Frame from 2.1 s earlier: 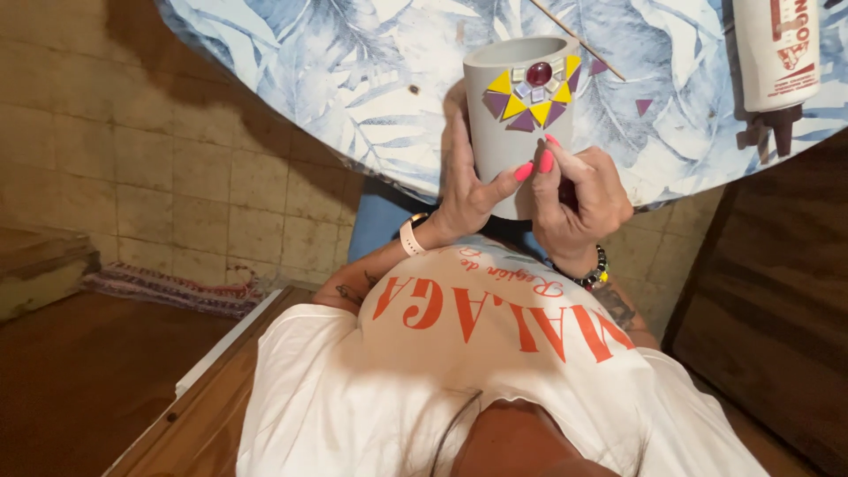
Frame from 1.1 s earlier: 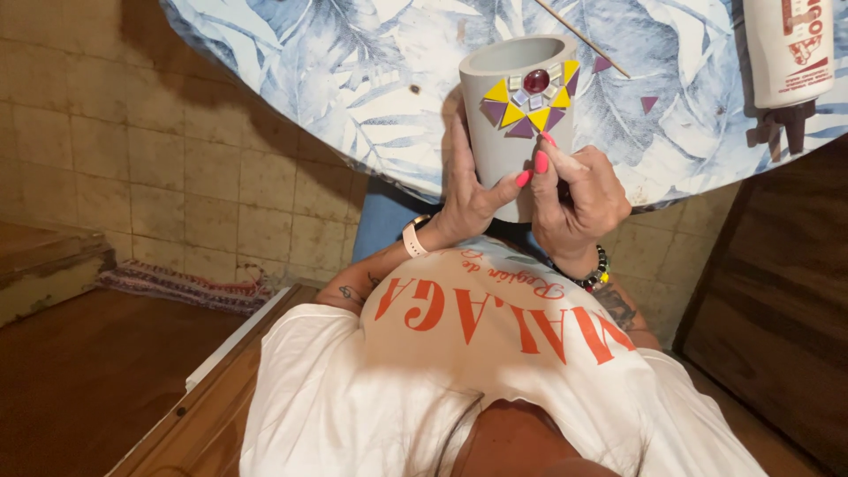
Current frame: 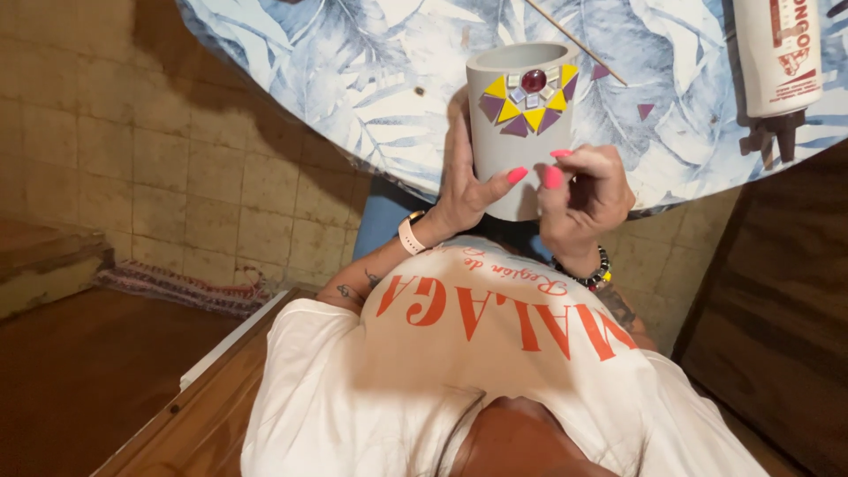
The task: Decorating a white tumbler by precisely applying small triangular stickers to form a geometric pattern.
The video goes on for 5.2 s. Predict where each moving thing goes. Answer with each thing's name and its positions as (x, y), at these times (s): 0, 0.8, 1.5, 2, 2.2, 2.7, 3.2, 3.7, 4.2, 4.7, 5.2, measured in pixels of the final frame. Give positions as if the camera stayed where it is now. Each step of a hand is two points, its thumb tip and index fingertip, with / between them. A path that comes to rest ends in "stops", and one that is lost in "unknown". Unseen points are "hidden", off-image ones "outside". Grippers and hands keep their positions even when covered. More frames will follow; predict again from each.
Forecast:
white tumbler with mosaic pattern: (519, 131) (524, 130) (525, 129) (530, 134) (528, 135) (537, 145) (528, 119) stops
left hand: (525, 172)/(464, 79) (519, 170)/(477, 84) (518, 162)/(486, 78) (516, 168)/(497, 85) (522, 172)/(501, 88) (531, 200)/(500, 95) (525, 160)/(503, 69) (524, 153)/(505, 62) (517, 161)/(503, 73) (522, 158)/(509, 70) (526, 155)/(511, 66)
right hand: (550, 164)/(560, 155) (543, 137)/(553, 163) (551, 129)/(566, 148) (590, 151)/(599, 158) (586, 133)/(581, 164) (592, 141)/(585, 167) (585, 128)/(569, 153) (585, 131)/(568, 158) stops

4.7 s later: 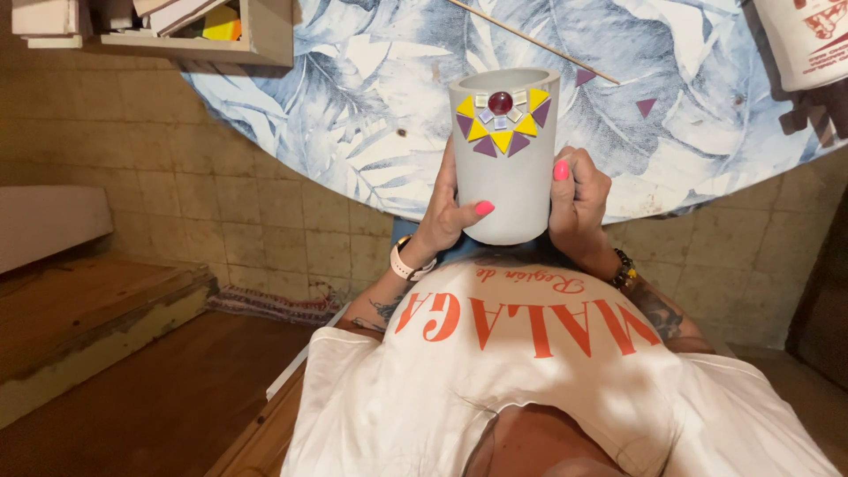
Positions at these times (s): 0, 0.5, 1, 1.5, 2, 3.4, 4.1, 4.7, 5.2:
small purple triangle tile: (645, 106) (645, 106) (645, 106) (647, 107) (649, 109) (559, 74) (558, 49) (552, 46) (551, 76)
left hand: (493, 204)/(474, 116) (495, 202)/(474, 114) (495, 204)/(471, 114) (486, 213)/(480, 128) (479, 215)/(473, 131) (485, 213)/(484, 139) stops
right hand: (565, 165)/(557, 188) (564, 164)/(556, 186) (563, 164)/(556, 187) (653, 107)/(668, 92) (644, 101)/(666, 104) (556, 47)/(565, 45) (594, 23)/(562, 20) (607, 17)/(566, 18) (558, 71)/(557, 59)

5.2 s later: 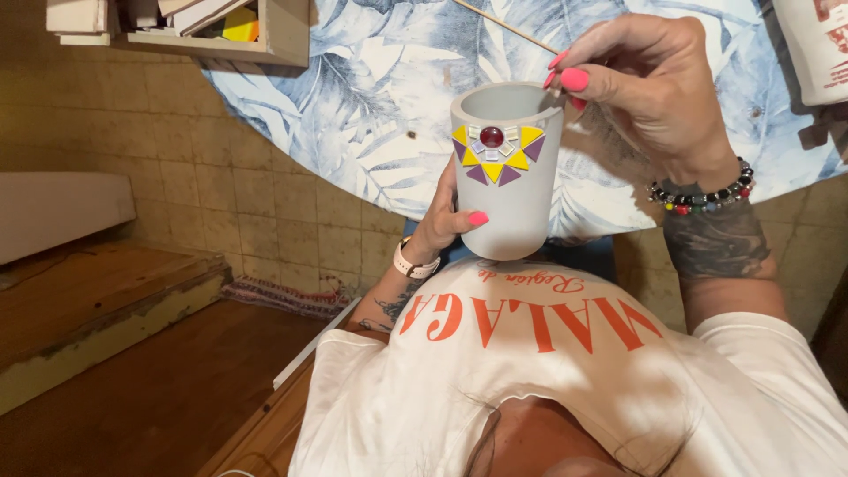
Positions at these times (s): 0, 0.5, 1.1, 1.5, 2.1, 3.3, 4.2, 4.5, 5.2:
white tumbler with mosaic pattern: (506, 171) (506, 172) (505, 171) (506, 172) (540, 184) (552, 194) stops
small purple triangle tile: (556, 82) (549, 107) (542, 117) (613, 34) (669, 30) (635, 45) (574, 154) (570, 154) (564, 154)
left hand: (484, 215)/(488, 143) (484, 216)/(488, 143) (484, 214)/(488, 142) (485, 215)/(489, 143) (543, 232)/(497, 132) (563, 244)/(506, 133) stops
right hand: (560, 79)/(560, 66) (551, 92)/(562, 81) (544, 102)/(553, 85) (626, 10)/(639, 8) (678, 8)/(677, 6) (662, 46)/(643, 29) (572, 138)/(579, 126) (565, 138)/(573, 129) (559, 139)/(567, 130)

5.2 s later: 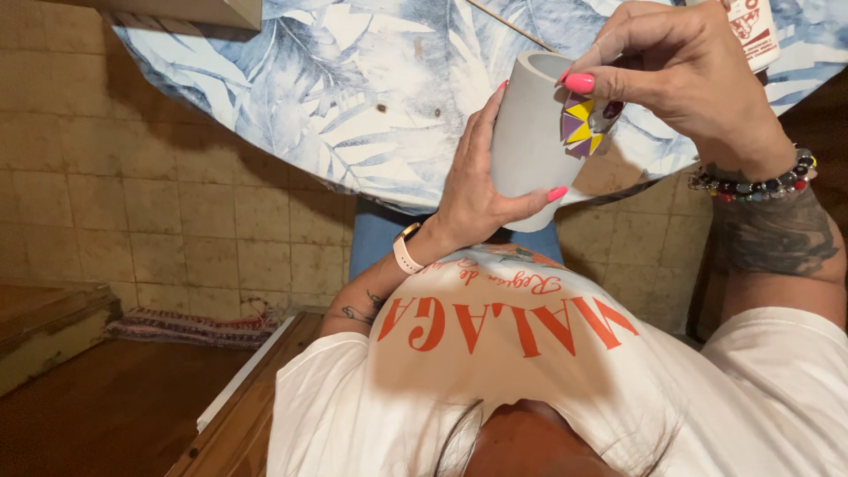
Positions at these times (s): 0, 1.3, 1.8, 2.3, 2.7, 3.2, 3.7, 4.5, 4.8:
right hand: (567, 80)/(571, 74) (565, 86)/(576, 85) (592, 50)/(596, 60) (575, 96)/(574, 83) (571, 88)/(576, 67) (570, 96)/(573, 68) (571, 87)/(578, 61) (583, 84)/(573, 66) (574, 84)/(571, 62)

